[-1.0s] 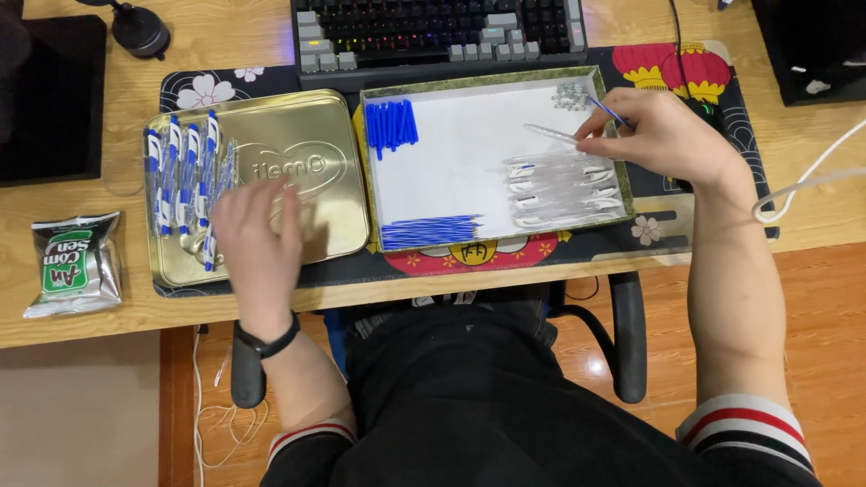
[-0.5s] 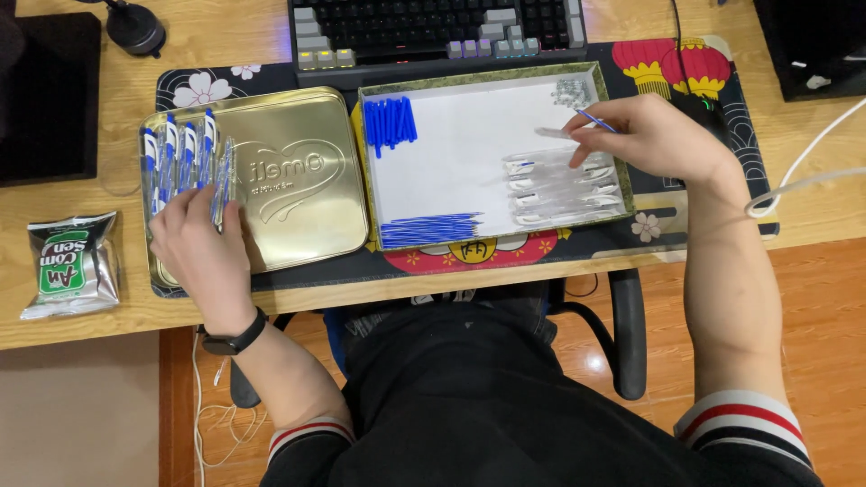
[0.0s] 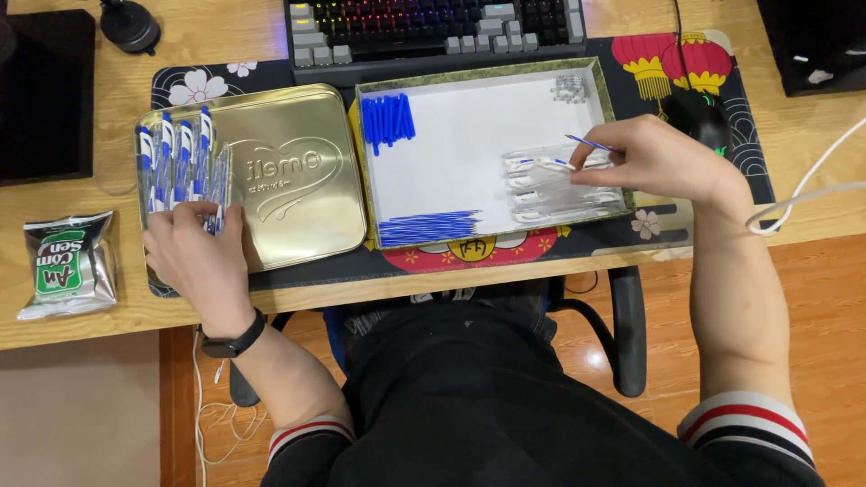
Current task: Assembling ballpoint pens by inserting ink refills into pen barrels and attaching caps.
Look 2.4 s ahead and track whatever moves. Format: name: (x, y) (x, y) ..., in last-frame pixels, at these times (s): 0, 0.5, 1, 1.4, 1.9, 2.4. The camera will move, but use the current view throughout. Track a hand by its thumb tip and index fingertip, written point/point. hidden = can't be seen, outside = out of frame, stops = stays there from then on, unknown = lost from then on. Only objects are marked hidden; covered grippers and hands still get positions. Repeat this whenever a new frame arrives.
blue ink refill: (590, 143) (588, 149) (586, 253) (579, 296) (573, 269) (543, 242)
blue and white ballpoint pen: hidden (206, 182) (443, 244) (477, 261) (480, 270) (498, 261)
left hand: (235, 208)/(213, 212) (210, 193)/(201, 190) (449, 250)/(450, 232) (486, 266)/(486, 245) (487, 277)/(487, 257) (499, 280)/(496, 257)
right hand: (576, 181)/(577, 175) (577, 179)/(572, 181) (547, 245)/(528, 227) (510, 275)/(494, 270) (514, 274)/(493, 275) (522, 243)/(497, 239)

